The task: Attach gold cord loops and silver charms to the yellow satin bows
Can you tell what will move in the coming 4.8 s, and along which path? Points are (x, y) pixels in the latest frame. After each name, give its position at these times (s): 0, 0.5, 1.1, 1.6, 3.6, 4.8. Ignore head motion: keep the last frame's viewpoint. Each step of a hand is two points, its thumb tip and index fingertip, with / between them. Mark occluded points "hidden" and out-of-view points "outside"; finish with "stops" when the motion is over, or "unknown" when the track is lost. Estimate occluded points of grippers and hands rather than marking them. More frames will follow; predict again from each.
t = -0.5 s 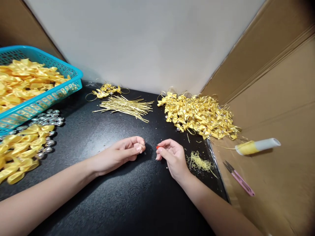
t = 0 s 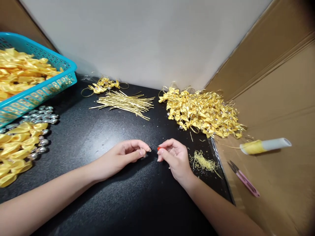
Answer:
red needle threader: (159, 149) (159, 149) (156, 150) (152, 149) (157, 149) (157, 149)
spool of yellow thread: (264, 146) (264, 146) (264, 146) (264, 146) outside (178, 76)
left hand: (149, 151)/(150, 154) (149, 152)/(149, 155) (149, 153)/(148, 158) (149, 154)/(149, 158) (140, 129)/(138, 123) (158, 92)/(159, 85)
right hand: (158, 149)/(160, 149) (158, 150)/(160, 150) (155, 152)/(156, 150) (153, 152)/(152, 149) outside (204, 78)/(197, 82)

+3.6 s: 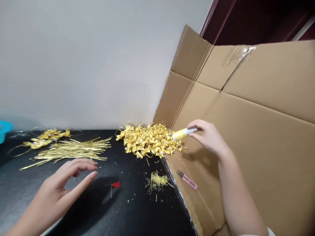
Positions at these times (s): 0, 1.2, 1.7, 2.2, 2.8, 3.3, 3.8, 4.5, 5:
spool of yellow thread: (185, 133) (120, 130) (121, 130) (116, 143) (118, 140) (125, 139) (130, 134) stops
length of yellow thread: hidden hidden hidden hidden (85, 136) (68, 121) (83, 142) (87, 136) (51, 130)
left hand: (94, 170)/(93, 165) (107, 140)/(109, 135) (94, 136)/(96, 138) (84, 128)/(89, 120) (78, 126)/(54, 140) (29, 107)/(10, 122) (47, 115)/(60, 117) (69, 140)/(37, 153) outside
right hand: (190, 133)/(187, 130) (129, 130)/(131, 129) (131, 129)/(133, 130) (125, 137)/(127, 138) (126, 136)/(129, 138) (132, 134)/(134, 136) (137, 130)/(139, 133) stops

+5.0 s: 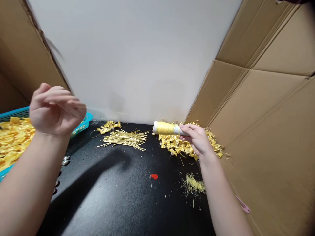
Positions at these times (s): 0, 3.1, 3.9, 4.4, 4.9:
spool of yellow thread: (168, 129) (180, 123) (171, 128) (183, 125) (165, 131)
length of yellow thread: (116, 120) (134, 145) (92, 115) (119, 158) (119, 158)
left hand: (61, 83)/(55, 104) (108, 105)/(112, 110) unknown
right hand: (179, 126)/(179, 129) (190, 121)/(191, 124) (183, 125)/(182, 128) (194, 122)/(194, 125) (180, 128)/(179, 130)

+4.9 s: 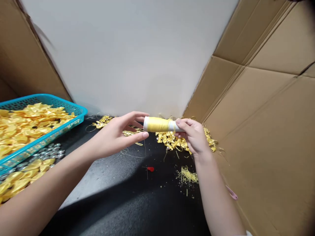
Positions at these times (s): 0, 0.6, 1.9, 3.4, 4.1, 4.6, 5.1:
spool of yellow thread: (162, 125) (157, 125) (149, 121) (228, 154) stops
pink thread snips: (231, 192) (225, 185) (150, 136) (239, 141) (245, 192) (239, 191) (239, 191)
left hand: (152, 134)/(152, 118) (146, 129)/(141, 120) (142, 125)/(143, 117) (159, 141)/(160, 130) (124, 156)/(124, 155) (124, 169)/(121, 174) (114, 172)/(113, 170)
right hand: (176, 122)/(176, 125) (224, 189)/(227, 185) (150, 134)/(158, 145) (228, 147)/(235, 147) (241, 190)/(243, 195) (217, 171)/(222, 163) (123, 177)/(122, 168)

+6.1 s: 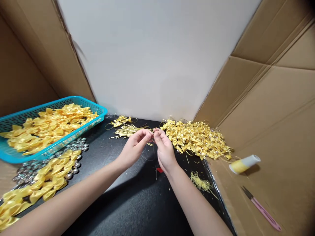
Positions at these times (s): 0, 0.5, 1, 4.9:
length of yellow thread: (151, 143) (151, 143) (147, 151) (122, 160)
left hand: (153, 134)/(151, 139) (155, 136)/(152, 142) (150, 137)/(146, 145) (128, 144)/(126, 156)
right hand: (155, 132)/(151, 135) (155, 133)/(152, 135) (148, 140)/(148, 138) (164, 138)/(162, 133)

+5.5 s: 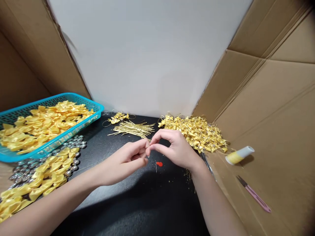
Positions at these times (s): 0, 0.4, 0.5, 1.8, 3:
red needle threader: (159, 164) (159, 164) (159, 164) (157, 161) (153, 164)
length of yellow thread: (148, 152) (150, 148) (149, 146) (110, 156) (110, 157)
left hand: (149, 158)/(145, 160) (150, 152)/(143, 158) (148, 146)/(146, 148) (148, 160)/(148, 167) (148, 163)/(150, 168)
right hand: (151, 146)/(152, 149) (152, 145)/(154, 150) (153, 144)/(155, 150) (157, 163)/(157, 164) (152, 165)/(154, 168)

